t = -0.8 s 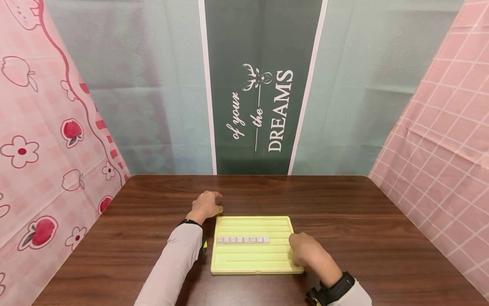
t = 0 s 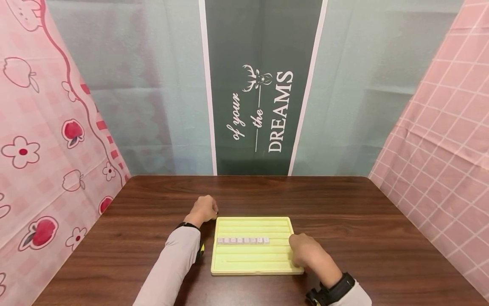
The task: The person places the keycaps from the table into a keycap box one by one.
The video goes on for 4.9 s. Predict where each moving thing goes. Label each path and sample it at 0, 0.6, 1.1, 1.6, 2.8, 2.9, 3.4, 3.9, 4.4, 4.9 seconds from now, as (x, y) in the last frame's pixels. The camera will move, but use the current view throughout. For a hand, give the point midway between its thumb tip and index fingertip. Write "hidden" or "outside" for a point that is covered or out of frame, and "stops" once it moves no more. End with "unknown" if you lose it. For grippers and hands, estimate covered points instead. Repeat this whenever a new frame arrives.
small white keycap: hidden (215, 210) (215, 210) (214, 212) (220, 213) (221, 213) (220, 215) (227, 215) (232, 219) (242, 222)
left hand: (219, 216) (221, 213) (220, 214) (218, 216) (224, 217) (224, 217) (224, 220) (230, 220) (236, 224) (246, 228)

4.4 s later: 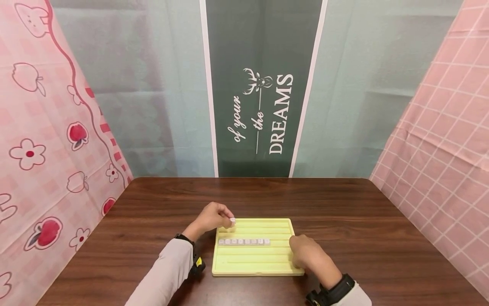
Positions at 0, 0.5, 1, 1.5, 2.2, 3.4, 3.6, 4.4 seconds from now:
small white keycap: (233, 220) (243, 223) (252, 226) (260, 229) (268, 234) (274, 241) (274, 241) hidden
left hand: (237, 225) (247, 229) (256, 232) (265, 235) (272, 239) (279, 247) (279, 247) unknown

